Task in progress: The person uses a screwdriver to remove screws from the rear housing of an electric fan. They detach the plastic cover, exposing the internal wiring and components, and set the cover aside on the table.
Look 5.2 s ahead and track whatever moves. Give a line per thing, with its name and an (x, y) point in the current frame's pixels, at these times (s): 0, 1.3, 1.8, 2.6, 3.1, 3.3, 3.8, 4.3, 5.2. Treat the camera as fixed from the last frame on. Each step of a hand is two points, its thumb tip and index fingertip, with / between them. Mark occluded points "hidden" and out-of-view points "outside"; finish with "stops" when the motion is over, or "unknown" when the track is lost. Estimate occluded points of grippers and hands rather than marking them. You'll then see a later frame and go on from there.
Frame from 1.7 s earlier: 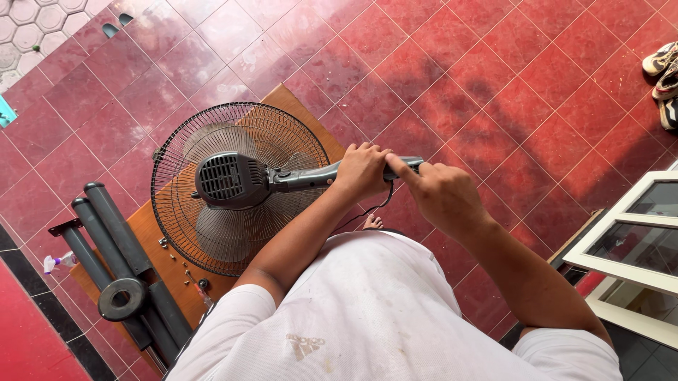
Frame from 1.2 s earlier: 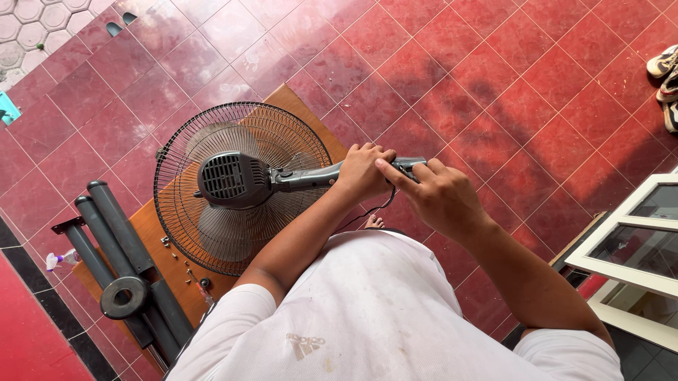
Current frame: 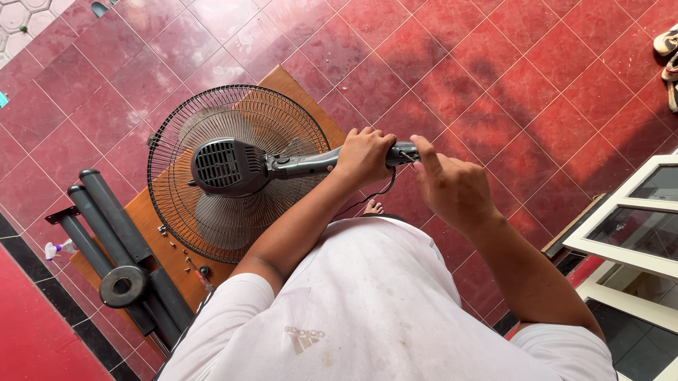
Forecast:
black-handled screwdriver: (412, 160) (415, 162) (421, 164) (423, 169) (424, 169) (426, 172) (430, 173) (433, 180) (411, 202)
dark gray electric fan: (242, 168) (241, 167) (242, 167) (242, 167) (243, 167) (242, 168) (244, 167) (245, 167) (255, 173)
left hand: (389, 169)/(389, 147) (391, 165)/(390, 146) (391, 167)/(390, 146) (391, 167)/(390, 147) (391, 167)/(390, 147) (392, 166)/(392, 146) (394, 166)/(394, 145) (393, 166)/(392, 146) (367, 191)/(369, 168)
right hand: (415, 166)/(415, 133) (415, 171)/(414, 136) (419, 169)/(426, 136) (425, 171)/(424, 153) (425, 174)/(425, 153) (423, 176)/(422, 157) (426, 173)/(432, 166) (430, 181)/(437, 174) (406, 202)/(413, 193)

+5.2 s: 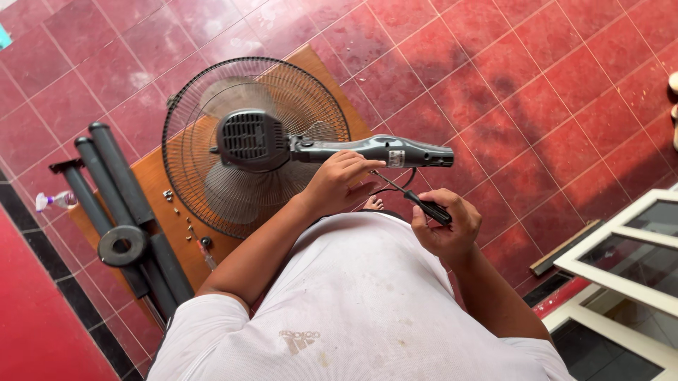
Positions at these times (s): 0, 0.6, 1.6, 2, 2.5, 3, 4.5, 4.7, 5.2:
black-handled screwdriver: (423, 204) (317, 213) (277, 249) (280, 237) (337, 211) (435, 222) (407, 197) (409, 193) (403, 188)
dark gray electric fan: (263, 142) (263, 142) (263, 142) (263, 142) (263, 142) (256, 162) (267, 155) stops
small metal screw: (373, 170) (270, 212) hidden hidden hidden hidden hidden hidden hidden
left hand: (378, 187)/(383, 165) (266, 224)/(266, 213) (271, 236)/(270, 234) (267, 240)/(261, 238) (302, 230)/(296, 230) (378, 189)/(380, 150) (377, 169)/(388, 136) (378, 170)/(387, 140) (383, 171)/(387, 141)
right hand: (417, 203)/(426, 195) (311, 217)/(313, 203) (277, 262)/(273, 251) (278, 251)/(275, 238) (326, 218)/(331, 206) (425, 222)/(436, 214) (398, 198)/(410, 194) (409, 195)/(425, 211) (391, 196)/(415, 197)

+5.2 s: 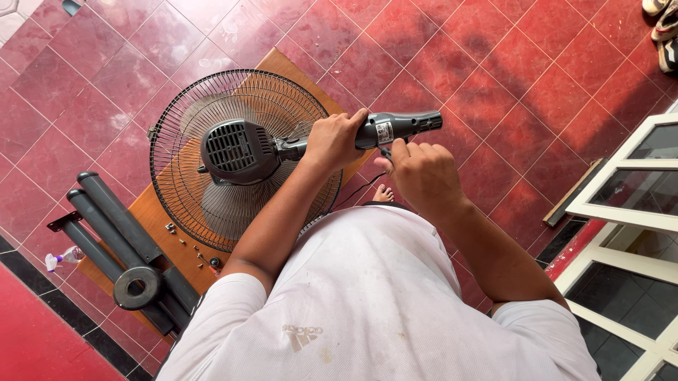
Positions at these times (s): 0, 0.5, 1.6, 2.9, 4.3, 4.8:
black-handled screwdriver: (388, 155) hidden hidden hidden (400, 165) (407, 168)
right hand: (378, 165)/(401, 160) (387, 171)/(358, 140) (378, 170)/(377, 122) (386, 163)/(375, 133) (396, 164)/(400, 136) (404, 166)/(411, 138)

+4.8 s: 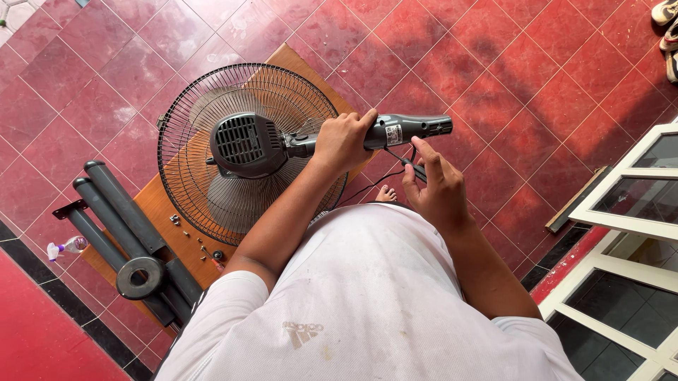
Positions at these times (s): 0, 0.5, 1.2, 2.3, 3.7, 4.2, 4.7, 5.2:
black-handled screwdriver: (412, 167) (408, 166) (401, 162) (407, 164) (399, 176) (417, 177) (416, 184) (412, 185)
right hand: (409, 165)/(417, 138) (405, 169)/(409, 139) (399, 167)/(397, 137) (401, 158)/(404, 126) (394, 161)/(397, 156) (397, 169)/(408, 167) (402, 177)/(409, 169) (396, 179)/(404, 171)

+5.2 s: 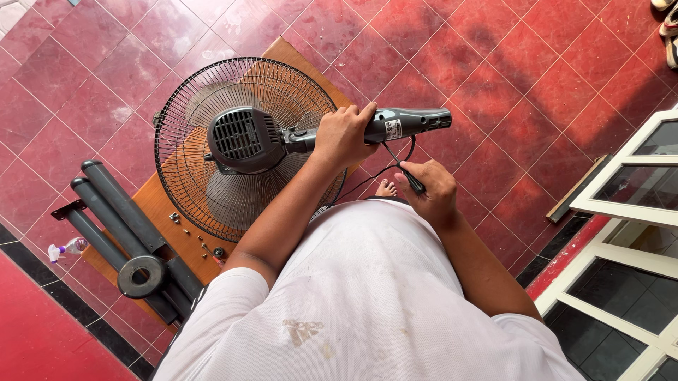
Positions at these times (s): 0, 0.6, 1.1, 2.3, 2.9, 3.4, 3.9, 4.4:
black-handled screwdriver: (411, 179) (411, 179) (412, 173) (414, 170) (417, 167) (410, 175) (410, 171) (393, 164)
right hand: (395, 174)/(402, 165) (396, 173)/(404, 164) (401, 166)/(404, 157) (408, 168)/(408, 158) (411, 163)/(410, 158) (402, 168)/(404, 161) (403, 164)/(402, 159) (389, 174)/(390, 163)

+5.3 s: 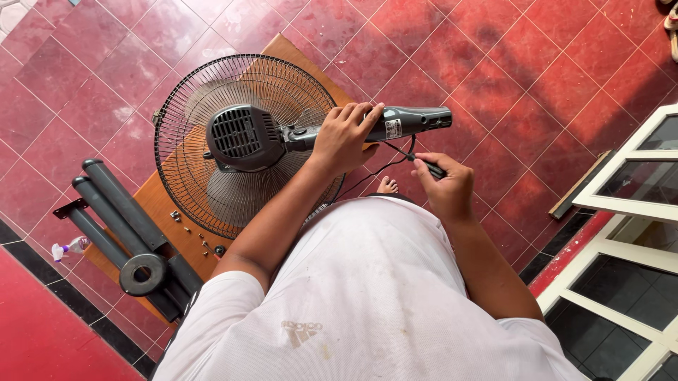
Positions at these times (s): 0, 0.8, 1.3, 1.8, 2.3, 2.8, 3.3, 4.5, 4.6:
black-handled screwdriver: (426, 165) (401, 161) (391, 160) stops
right hand: (419, 162)/(419, 157) (399, 171)/(391, 167) (387, 160)/(385, 168) (389, 157)/(385, 166) (390, 159)/(386, 167) (389, 159)/(383, 170) (387, 156)/(378, 168) (392, 158)/(385, 162) (391, 157)/(388, 166)

